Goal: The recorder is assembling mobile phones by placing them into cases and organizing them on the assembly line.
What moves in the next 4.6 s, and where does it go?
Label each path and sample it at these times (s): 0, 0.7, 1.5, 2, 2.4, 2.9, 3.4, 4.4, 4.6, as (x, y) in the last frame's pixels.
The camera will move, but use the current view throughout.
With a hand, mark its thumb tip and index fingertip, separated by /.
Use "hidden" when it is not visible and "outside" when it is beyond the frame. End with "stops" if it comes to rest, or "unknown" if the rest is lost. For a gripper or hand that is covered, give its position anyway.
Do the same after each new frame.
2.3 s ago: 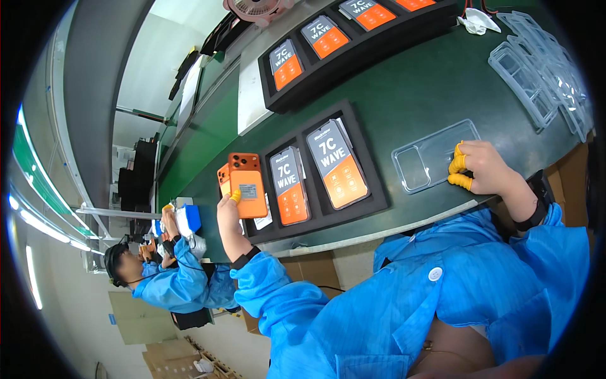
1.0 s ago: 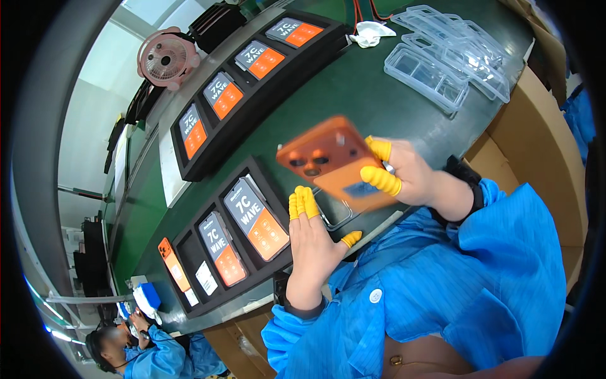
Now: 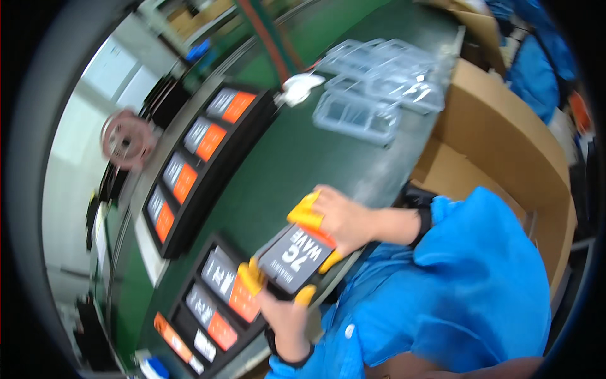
orange smartphone: (296, 255) (291, 262) (298, 273) (297, 262) (359, 165) (338, 194) (303, 244) (191, 336) (192, 335)
clear phone case: (294, 254) (285, 262) (292, 271) (290, 261) (351, 171) (325, 205) (296, 248) (194, 337) hidden
clear phone case: hidden hidden hidden hidden hidden hidden (339, 131) (319, 112) (319, 187)
white paper label: (205, 345) (205, 345) (205, 345) (205, 345) (205, 345) (193, 329) (178, 322) hidden hidden
left hand: (320, 286)/(248, 265) (283, 286)/(263, 275) (312, 291)/(294, 272) (323, 283)/(305, 268) (216, 324)/(200, 317) (206, 337)/(200, 329) (295, 310)/(280, 290) (193, 351)/(190, 346) (182, 352)/(172, 349)
right hand: (326, 266)/(294, 218) (310, 275)/(282, 217) (306, 286)/(303, 252) (299, 284)/(293, 256) (356, 167)/(346, 171) (324, 214)/(319, 203) (303, 255)/(296, 246) (337, 138)/(333, 121) (314, 198)/(307, 181)

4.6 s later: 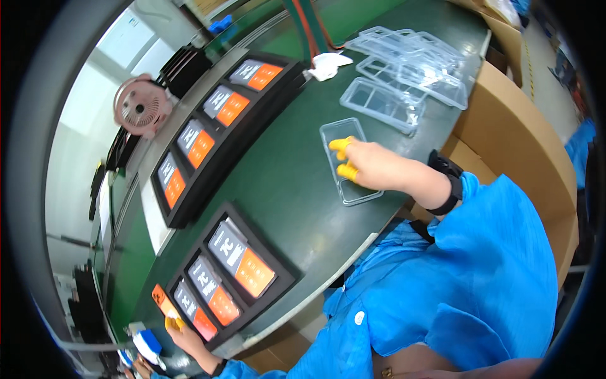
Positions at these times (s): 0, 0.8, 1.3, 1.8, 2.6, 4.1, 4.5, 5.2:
orange smartphone: (166, 303) (169, 301) (143, 270) (312, 191) (347, 190) (322, 209) (358, 204) (398, 135)
clear phone case: (349, 161) (346, 196) (348, 200) (339, 215) (339, 215) (317, 216) (352, 212) (394, 139)
left hand: (176, 321)/(166, 317) (176, 315)/(178, 318) (186, 293)/(186, 281) (324, 243)/(282, 212) (348, 237)/(310, 207) (308, 238)/(293, 230) (369, 257)/(356, 233) (189, 326)/(187, 322)
right hand: (341, 172)/(335, 154) (364, 210)/(363, 204) (320, 224)/(313, 198) (335, 202)/(337, 184) (374, 208)/(345, 158) (327, 228)/(326, 187) (353, 254)/(334, 208) (398, 135)/(393, 125)

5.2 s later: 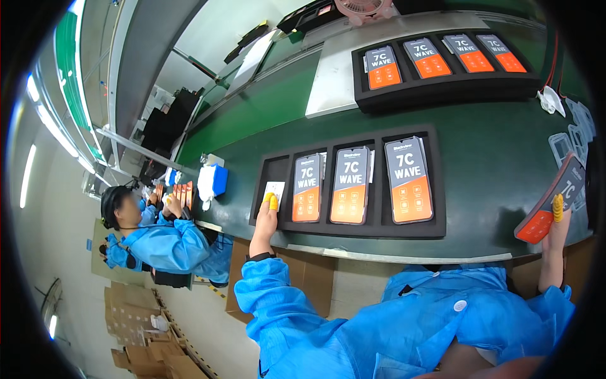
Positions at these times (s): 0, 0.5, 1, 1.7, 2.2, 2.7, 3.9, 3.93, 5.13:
orange smartphone: (307, 188) (307, 188) (307, 188) (307, 188) (307, 188) (339, 181) (429, 50) stops
orange smartphone: (552, 199) (538, 194) (517, 200) (263, 177) (271, 187) (271, 184) (383, 59) stops
clear phone case: (552, 199) (537, 194) (516, 199) (264, 176) hidden hidden hidden hidden hidden
black foam tray: (348, 184) (348, 184) (348, 184) (348, 184) (347, 184) (388, 176) (451, 52) stops
white paper label: (274, 193) (281, 167) (285, 167) (282, 169) hidden hidden hidden hidden hidden
left hand: (273, 198)/(272, 193) (287, 177)/(287, 171) (296, 164)/(289, 163) (253, 187)/(259, 188) (250, 203)/(242, 205) (236, 206)/(243, 197) (330, 104)/(334, 99) (327, 111)/(332, 105) (481, 179)/(475, 144)
right hand: (557, 199)/(556, 188) (540, 196)/(540, 179) (516, 200)/(521, 180) (507, 149)/(509, 141) (456, 190)/(459, 162) (484, 190)/(497, 146) (534, 57)/(537, 55) (537, 56)/(540, 56) (581, 124)/(582, 120)

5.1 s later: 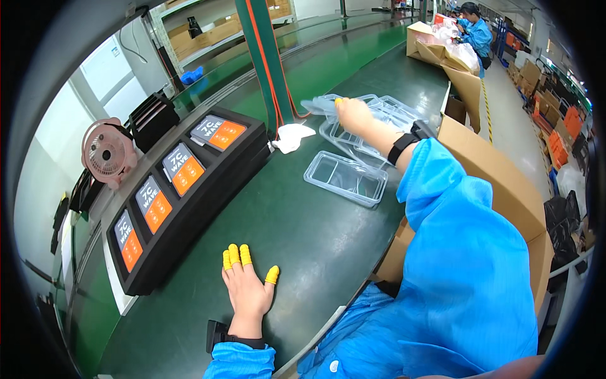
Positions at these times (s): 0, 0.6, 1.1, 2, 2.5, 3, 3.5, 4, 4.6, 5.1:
clear phone case: (327, 106) (327, 119) (350, 105) (353, 164) (353, 164) (353, 164) (353, 164) (353, 164) (353, 164) hidden
clear phone case: hidden hidden hidden (341, 113) (341, 113) (366, 70) (351, 128) (351, 120) (353, 127) hidden
right hand: (342, 114)/(342, 108) (352, 120)/(346, 112) (369, 128)/(359, 107) (374, 128)/(394, 122) (357, 113)/(369, 100) (358, 56)/(361, 40) (341, 111)/(341, 91) (362, 137)/(356, 125) (404, 135)/(403, 130) (408, 160)/(414, 152)

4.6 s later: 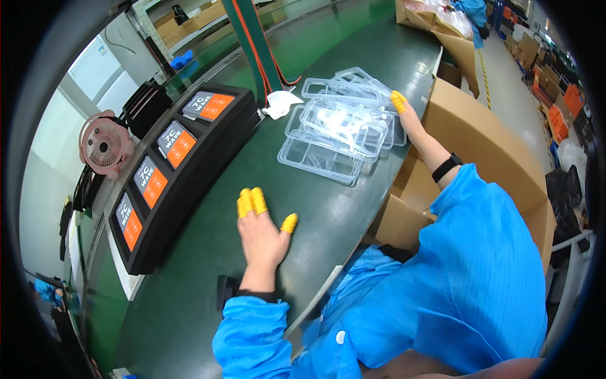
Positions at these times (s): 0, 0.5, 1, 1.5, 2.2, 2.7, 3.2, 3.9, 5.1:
bunch of clear phone cases: hidden hidden (462, 219) (394, 218) (463, 218) (459, 211) (454, 177) (431, 150) (350, 71)
clear phone case: hidden hidden (403, 212) hidden hidden hidden hidden (456, 113) (261, 133)
left hand: (289, 217)/(254, 192) (311, 208)/(273, 180) (305, 214)/(267, 187) (302, 219)/(272, 192) unknown
right hand: (391, 96)/(390, 92) (397, 120)/(403, 112) (465, 225)/(475, 216) (402, 216)/(400, 214) (455, 198)/(451, 202) (448, 206)/(439, 211) (445, 178)/(445, 174) (426, 163)/(435, 148) (368, 83)/(354, 71)

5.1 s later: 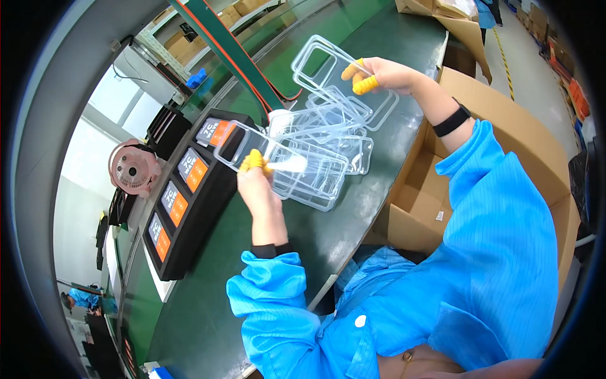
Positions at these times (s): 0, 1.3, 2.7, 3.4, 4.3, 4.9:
bunch of clear phone cases: (343, 81) (334, 105) stops
clear phone case: (259, 157) (296, 194) stops
bunch of clear phone cases: hidden (508, 240) (502, 244) (500, 242) (506, 234) (502, 222)
left hand: (255, 154)/(252, 154) (260, 221)/(258, 213) (260, 222)/(251, 210) (263, 221)/(254, 206) (294, 210)/(295, 207) (295, 206)/(284, 204)
right hand: (358, 94)/(346, 81) (502, 196)/(512, 188) (501, 263)/(514, 255) (496, 248)/(502, 257) (497, 224)/(501, 225) (479, 209)/(482, 210)

